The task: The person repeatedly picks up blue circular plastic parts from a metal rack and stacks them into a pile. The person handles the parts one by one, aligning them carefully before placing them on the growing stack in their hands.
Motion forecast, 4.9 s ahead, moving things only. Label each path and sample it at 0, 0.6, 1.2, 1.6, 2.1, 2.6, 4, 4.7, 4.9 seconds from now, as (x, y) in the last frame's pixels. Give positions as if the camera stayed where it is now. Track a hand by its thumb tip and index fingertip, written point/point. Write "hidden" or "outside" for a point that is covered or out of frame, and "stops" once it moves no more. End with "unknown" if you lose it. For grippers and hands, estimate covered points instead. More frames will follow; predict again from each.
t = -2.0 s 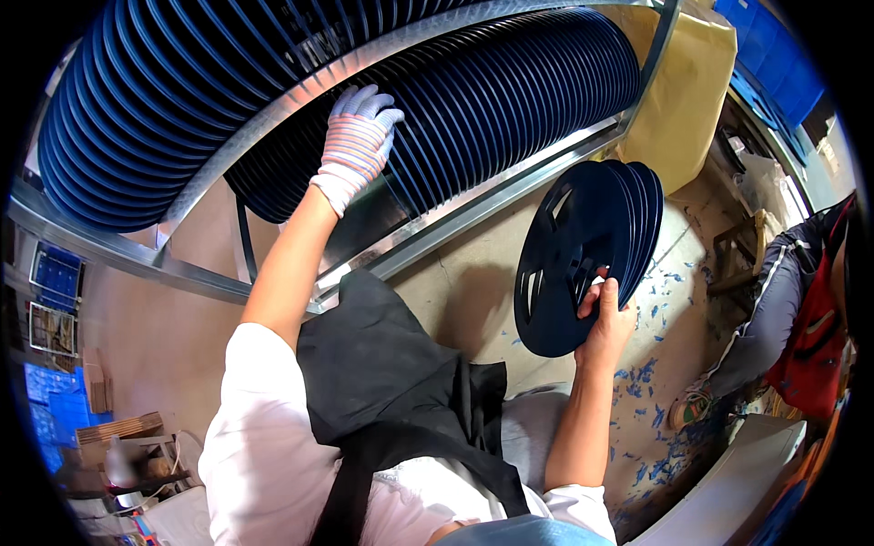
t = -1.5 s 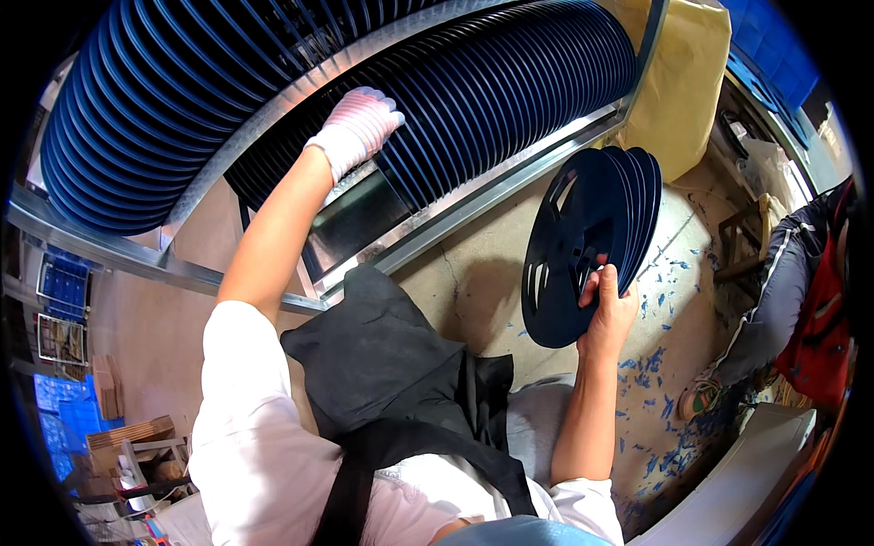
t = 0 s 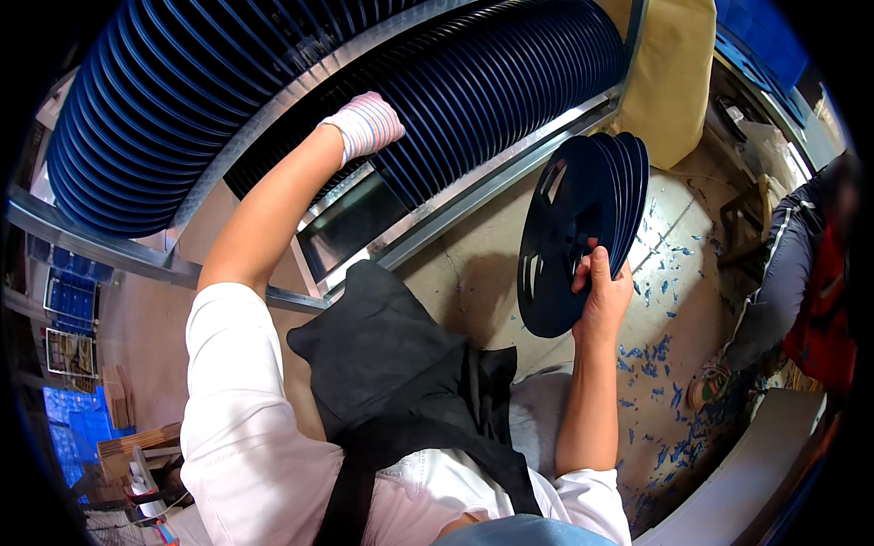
left hand: (380, 130)/(380, 135) (379, 123)/(393, 123) (352, 132)/(362, 116) (357, 121)/(370, 111) (355, 147)/(361, 135) (485, 236)/(491, 223) (329, 140)/(350, 111) (324, 130)/(345, 103) (326, 134)/(343, 111)
right hand: (598, 243)/(593, 242) (601, 245)/(598, 243) (594, 243)/(591, 245) (593, 242)/(589, 243) (598, 242)/(592, 243) (668, 268)/(638, 249) (654, 257)/(630, 242) stops

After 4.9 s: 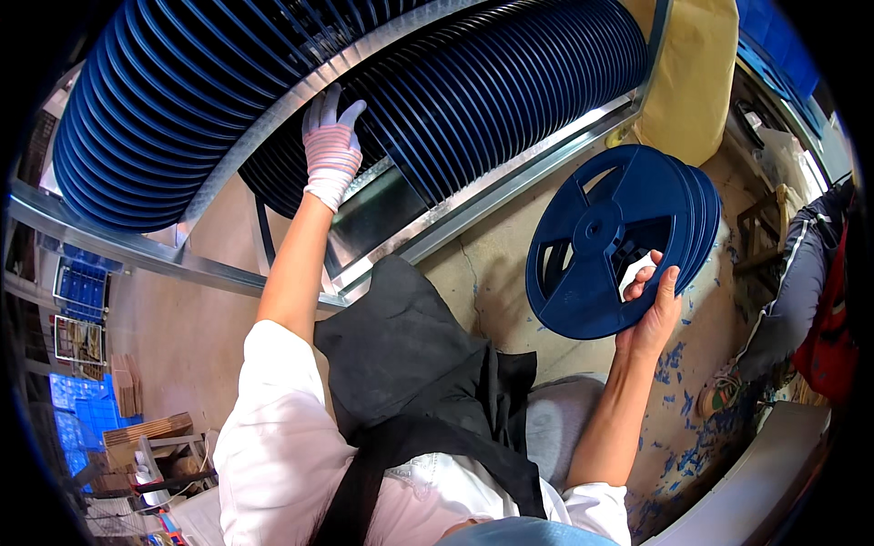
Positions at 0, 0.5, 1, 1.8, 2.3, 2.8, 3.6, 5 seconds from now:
stack of blue plastic reels: (619, 239) (605, 224) (594, 218) (679, 238) (669, 234) (553, 226) (520, 217) (507, 222)
blue plastic reel: hidden hidden hidden (508, 188) (483, 183) (498, 229) hidden hidden
blue plastic reel: hidden hidden hidden hidden hidden (573, 216) (686, 248) hidden
left hand: (344, 126)/(363, 103) (472, 224)/(480, 199) (512, 240)/(512, 208) (480, 210)/(539, 203) (498, 213)/(527, 213) (571, 273)/(568, 223) (476, 221)/(549, 216) (551, 297)/(558, 267)
right hand: (677, 266)/(653, 250) (697, 280)/(668, 254) (695, 295)/(659, 261) (727, 318)/(703, 285) (736, 332)/(704, 287) (537, 343)/(553, 293) (748, 355)/(718, 322) (429, 325)/(477, 290)

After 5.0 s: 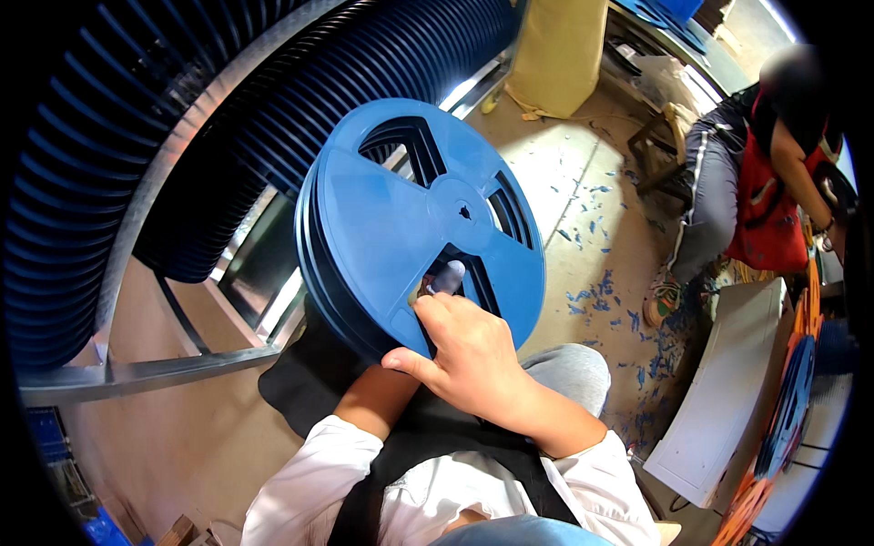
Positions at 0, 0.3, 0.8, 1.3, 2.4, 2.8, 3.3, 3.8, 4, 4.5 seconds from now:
stack of blue plastic reels: (423, 225) (417, 236) (384, 307) (304, 324) (271, 204) (274, 201) (282, 195) (283, 193) (281, 190) (281, 217)
left hand: (487, 282)/(482, 249) (471, 279)/(477, 254) (410, 318)/(419, 296) (336, 322)/(339, 299) (261, 191)/(280, 185) (262, 198)/(281, 188) (267, 196)/(288, 186) (282, 194)/(263, 189) (284, 194)/(262, 187) (284, 215)/(286, 203)
right hand: (388, 360)/(420, 306) (371, 378)/(396, 320) (404, 313)/(423, 252) (381, 295)/(380, 260) (384, 311)/(386, 279) (385, 312)/(385, 280) (389, 309)/(389, 279) (391, 291)/(393, 266) (387, 269)/(384, 246) (281, 189)/(295, 177)

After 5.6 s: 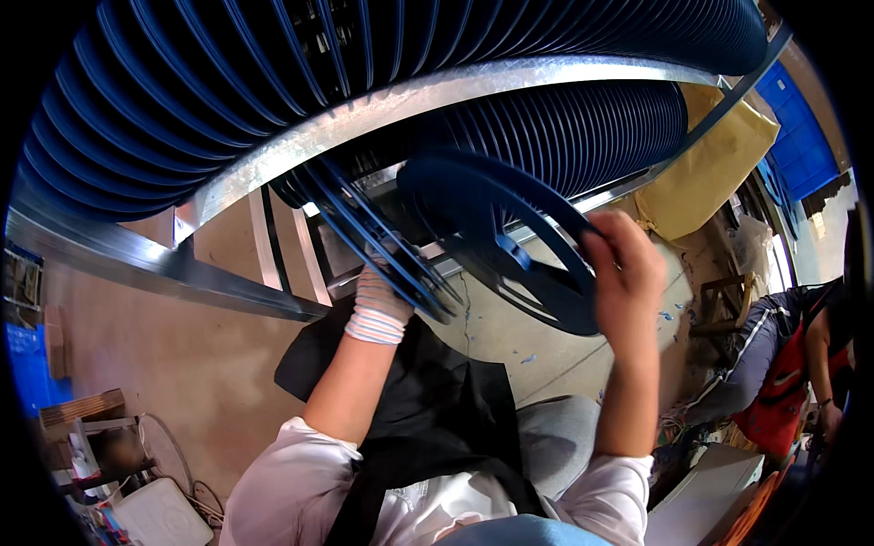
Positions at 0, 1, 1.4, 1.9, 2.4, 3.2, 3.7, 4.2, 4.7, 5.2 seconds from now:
stack of blue plastic reels: (376, 239) (382, 245) (375, 247) (388, 246) (385, 251) (394, 249) (374, 299) (364, 309) (335, 282) (343, 274)
blue plastic reel: (503, 243) (555, 336) (505, 225) (475, 180) (457, 172) (457, 173) hidden hidden hidden hidden
blue plastic reel: hidden hidden hidden hidden hidden hidden hidden (425, 292) (499, 230) (428, 180)
left hand: (386, 226)/(410, 214) (402, 249)/(401, 236) (394, 245)/(403, 229) (425, 252)/(422, 225) (411, 258)/(409, 231) (420, 267)/(423, 248) (395, 321)/(436, 309) (370, 356)/(415, 316) (369, 286)/(382, 274) (380, 284)/(375, 268)
right hand: (590, 236)/(592, 224) (621, 420)/(618, 415) (574, 298)/(569, 284) (493, 227)/(496, 206) (487, 222)/(459, 187) (481, 300)/(490, 272) (502, 319)/(496, 316) (562, 322)/(547, 324) (577, 341)/(576, 325) (455, 232)/(465, 230)

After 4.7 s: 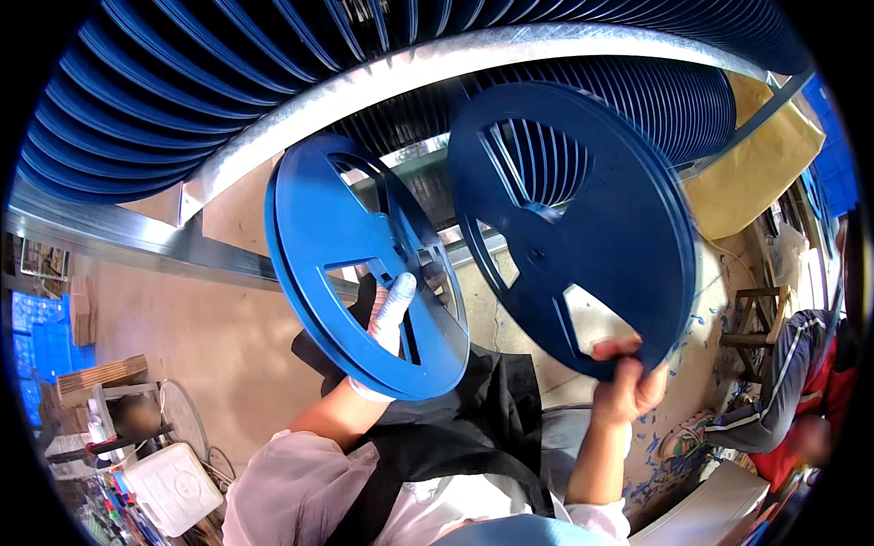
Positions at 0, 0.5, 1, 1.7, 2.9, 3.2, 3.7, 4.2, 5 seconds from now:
stack of blue plastic reels: (369, 266) (378, 257) (384, 255) (386, 292) (494, 182) (485, 157) (459, 161) (442, 159) hidden
blue plastic reel: (571, 229) (490, 161) (481, 144) (491, 144) hidden hidden hidden hidden hidden
left hand: (408, 274)/(423, 260) (421, 271)/(415, 252) (419, 266)/(424, 253) (376, 332)/(463, 298) (467, 191)/(489, 192) (458, 160)/(483, 167) (447, 155)/(462, 158) (418, 175)/(405, 154) (517, 261)/(524, 248)
right hand: (630, 356)/(632, 338) (510, 219)/(521, 217) (477, 209)/(494, 162) (548, 310)/(505, 301) (524, 277)/(515, 247) (489, 229)/(509, 182) (514, 324)/(531, 294) (539, 352)/(552, 317) (692, 498)/(718, 495)

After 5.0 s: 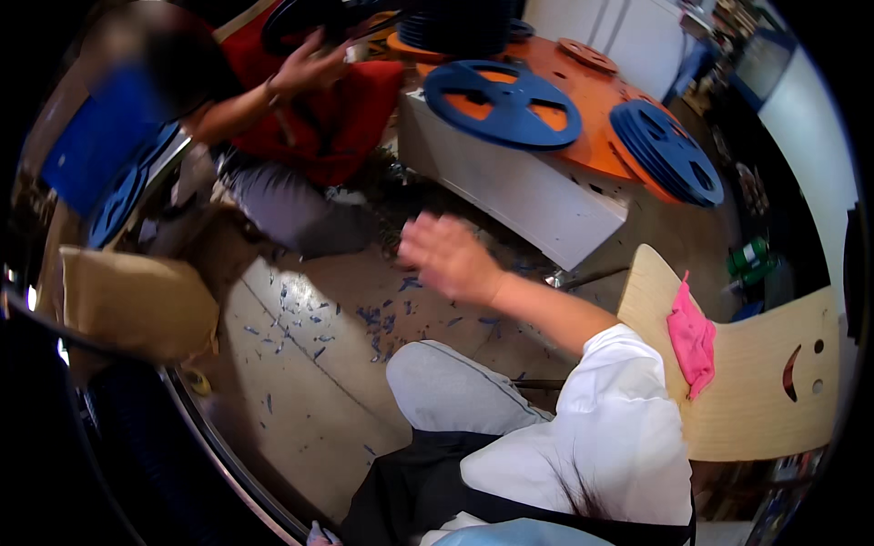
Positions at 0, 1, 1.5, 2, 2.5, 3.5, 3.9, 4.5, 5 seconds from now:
stack of blue plastic reels: (666, 150) (666, 145) (714, 161) (334, 417) (292, 510) (279, 459) (262, 387) (262, 377) (260, 405)
blue plastic reel: hidden hidden hidden hidden hidden (274, 503) (274, 507) (264, 533) (262, 531)
left hand: (330, 529)/(319, 523) (340, 500)/(330, 494) (325, 462)/(321, 454) (313, 497)/(305, 482) outside (293, 502)/(287, 472) (280, 528)/(273, 475) outside/(268, 501) (265, 524)/(272, 496)
right hand: (432, 272)/(412, 247) (619, 140)/(626, 136) (716, 96)/(717, 115) (520, 254)/(445, 268) (289, 380)/(283, 403) (297, 397)/(297, 408) (311, 294)/(292, 315) (336, 260)/(308, 287) (315, 280)/(289, 311)

